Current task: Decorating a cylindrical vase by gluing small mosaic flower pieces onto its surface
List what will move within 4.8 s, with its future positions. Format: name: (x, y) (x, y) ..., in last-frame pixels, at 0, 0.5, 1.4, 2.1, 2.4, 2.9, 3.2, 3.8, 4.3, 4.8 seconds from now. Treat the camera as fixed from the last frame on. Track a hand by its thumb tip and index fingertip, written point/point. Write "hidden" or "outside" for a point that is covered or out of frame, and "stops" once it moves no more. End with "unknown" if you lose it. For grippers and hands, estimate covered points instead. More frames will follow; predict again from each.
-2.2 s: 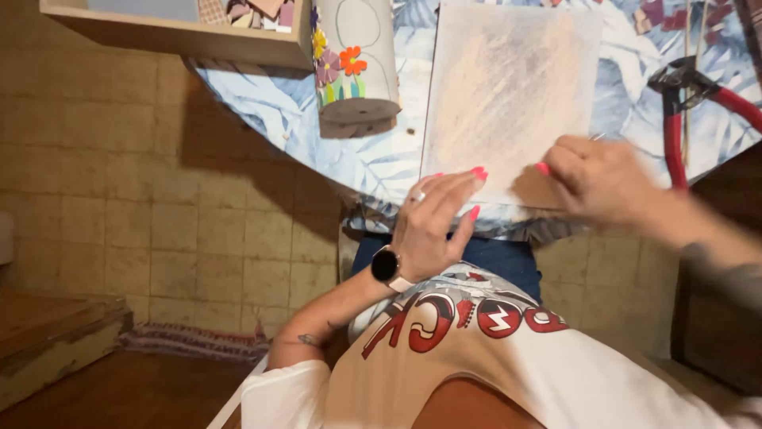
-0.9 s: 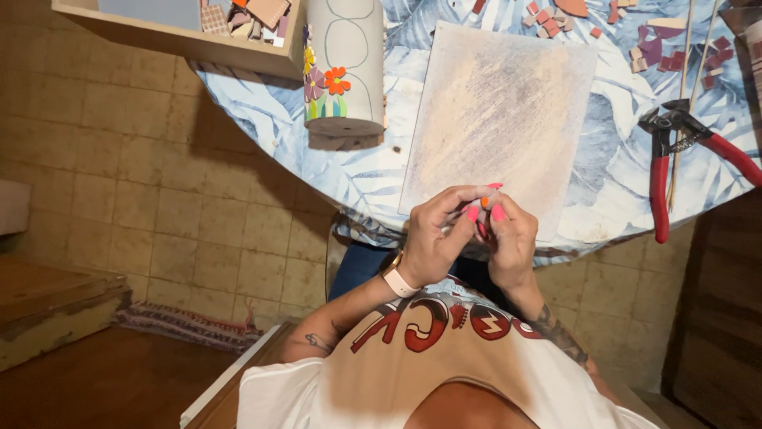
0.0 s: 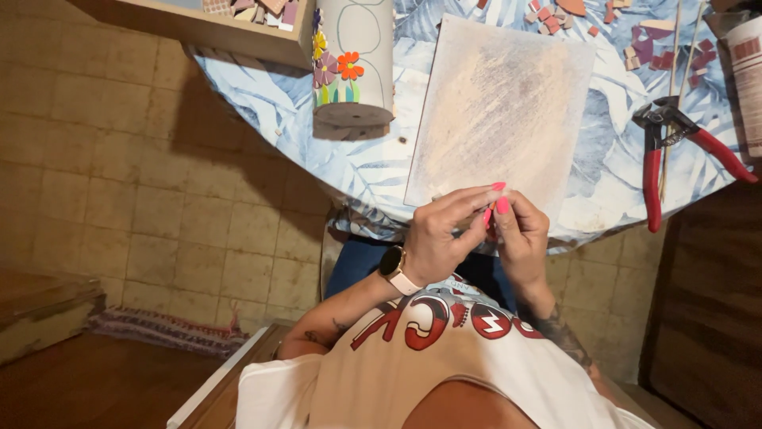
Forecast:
small orange petal tile: (491, 206) hidden hidden (544, 125) (544, 119) (525, 124) (499, 122) (482, 132) (486, 134) (487, 137)
left hand: (486, 211)/(499, 194) (507, 241)/(516, 207) (530, 229)/(545, 189) (534, 145)/(547, 117) (537, 133)/(548, 103) (512, 135)/(528, 107) (493, 130)/(505, 102) (472, 129)/(495, 116) (479, 128)/(501, 117) (481, 132)/(502, 122)
right hand: (500, 198)/(485, 219) (544, 202)/(554, 214) (542, 211)/(546, 226) (561, 118)/(545, 145) (560, 116)/(544, 140) (534, 120)/(535, 150) (508, 119)/(495, 143) (496, 136)/(476, 164) (499, 139)/(482, 170) (499, 143)/(482, 171)

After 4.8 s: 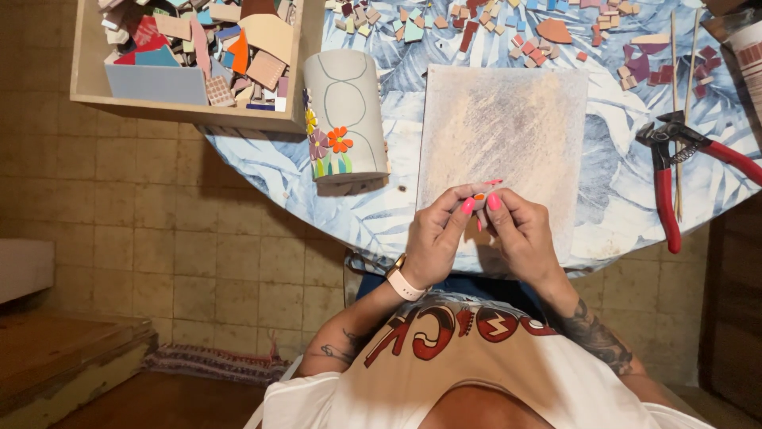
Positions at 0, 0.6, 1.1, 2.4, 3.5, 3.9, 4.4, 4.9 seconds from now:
small orange petal tile: (479, 197) hidden hidden (343, 124) (344, 129) stops
left hand: (469, 199)/(490, 183) (429, 209)/(445, 196) (367, 217)/(395, 198) (320, 205)/(359, 202) (327, 211)/(364, 207) stops
right hand: (492, 198)/(480, 225) (445, 199)/(443, 195) (380, 212)/(369, 196) (354, 125)/(351, 116) stops

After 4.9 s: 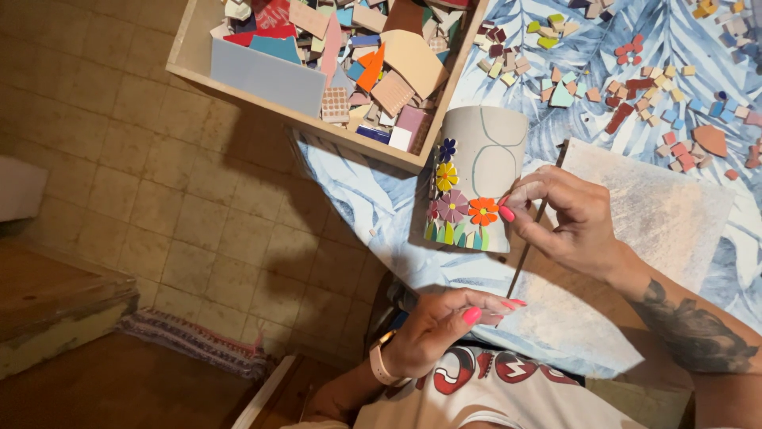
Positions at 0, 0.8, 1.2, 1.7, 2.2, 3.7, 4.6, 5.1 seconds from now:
grey cylindrical vase with mosaic flowers: (477, 179) (477, 179) (477, 179) (477, 179) (477, 179) (477, 179) (500, 195) (587, 262)
worn sandpaper sheet: (623, 253) (621, 270) (611, 263) (662, 232) (289, 15) (311, 102) stops
orange flower of loose mosaic tiles: (482, 211) (482, 211) (482, 211) (482, 211) (482, 211) (482, 211) (506, 223) (592, 295)
left hand: (476, 313)/(507, 311) (562, 350)/(565, 306) (542, 317)/(545, 272) (549, 343)/(563, 287) (187, 109)/(190, 42) outside (496, 274)/(447, 195) (568, 342)/(534, 257)
right hand: (507, 208)/(512, 204) (717, 336)/(730, 318) (713, 347)/(718, 325) outside (669, 337)/(642, 311) (706, 314)/(673, 223) (537, 113)/(533, 135) (648, 185)/(630, 196)

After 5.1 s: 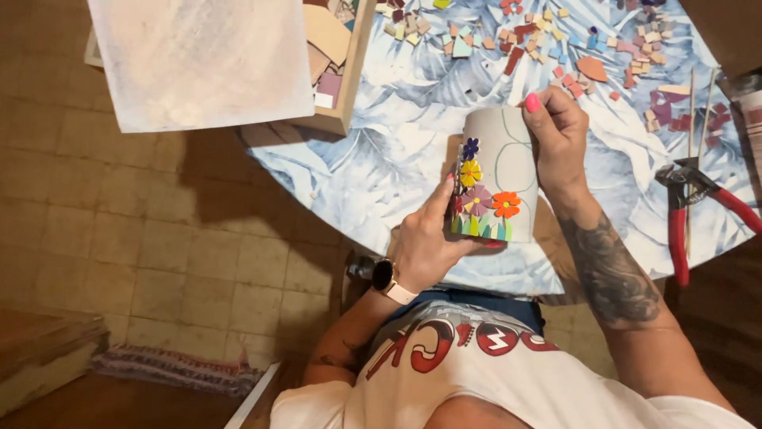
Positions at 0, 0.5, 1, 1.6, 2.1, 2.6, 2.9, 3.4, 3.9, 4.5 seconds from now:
orange flower of loose mosaic tiles: (506, 204) (505, 205) (503, 205) hidden hidden hidden hidden hidden hidden (509, 178)
right hand: (528, 95)/(519, 110) (526, 101)/(514, 114) (564, 183)/(545, 143) (508, 290)/(483, 209) (509, 273)/(484, 209) (506, 271)/(485, 210) (510, 263)/(486, 207) (512, 267)/(486, 193) (519, 268)/(488, 177) (543, 251)/(512, 156)

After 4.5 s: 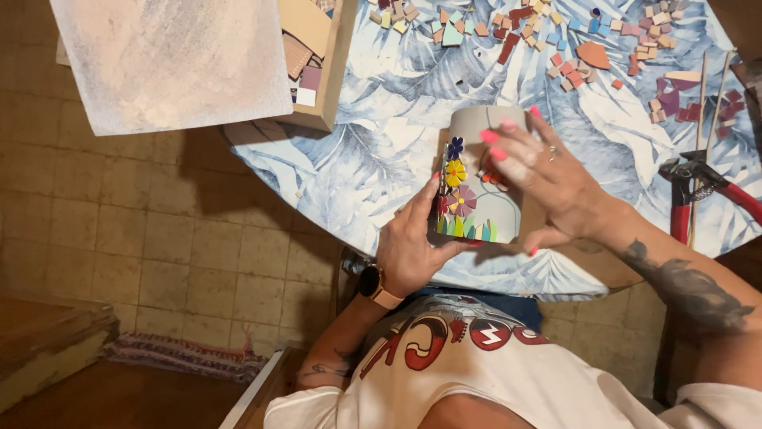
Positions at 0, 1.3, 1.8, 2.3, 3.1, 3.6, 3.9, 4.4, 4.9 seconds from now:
white glue bottle: hidden (668, 189) (643, 185) (639, 188) (635, 184) (634, 179) stops
right hand: (526, 255)/(495, 154) (624, 251)/(642, 145) (579, 219)/(591, 150) (553, 252)/(581, 144) (551, 227)/(575, 147) (552, 215)/(597, 143) (552, 216)/(592, 142) (549, 212)/(586, 141) (550, 224)/(575, 157)

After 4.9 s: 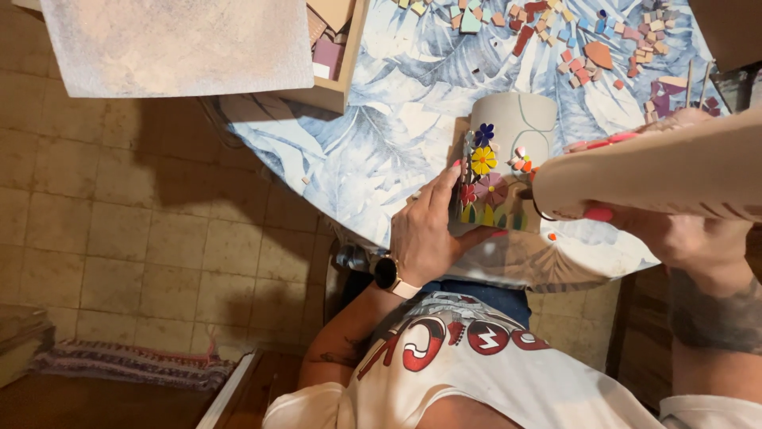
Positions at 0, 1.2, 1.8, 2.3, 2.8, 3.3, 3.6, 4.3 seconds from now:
white glue bottle: (661, 170) (668, 170) (656, 161) (672, 182) (661, 165) (689, 155) (705, 141) (743, 108)
right hand: (596, 214)/(630, 146) (604, 212)/(654, 138) (590, 207)/(619, 136) (611, 220)/(656, 148) (602, 213)/(645, 131) (692, 179)/(711, 105) unknown

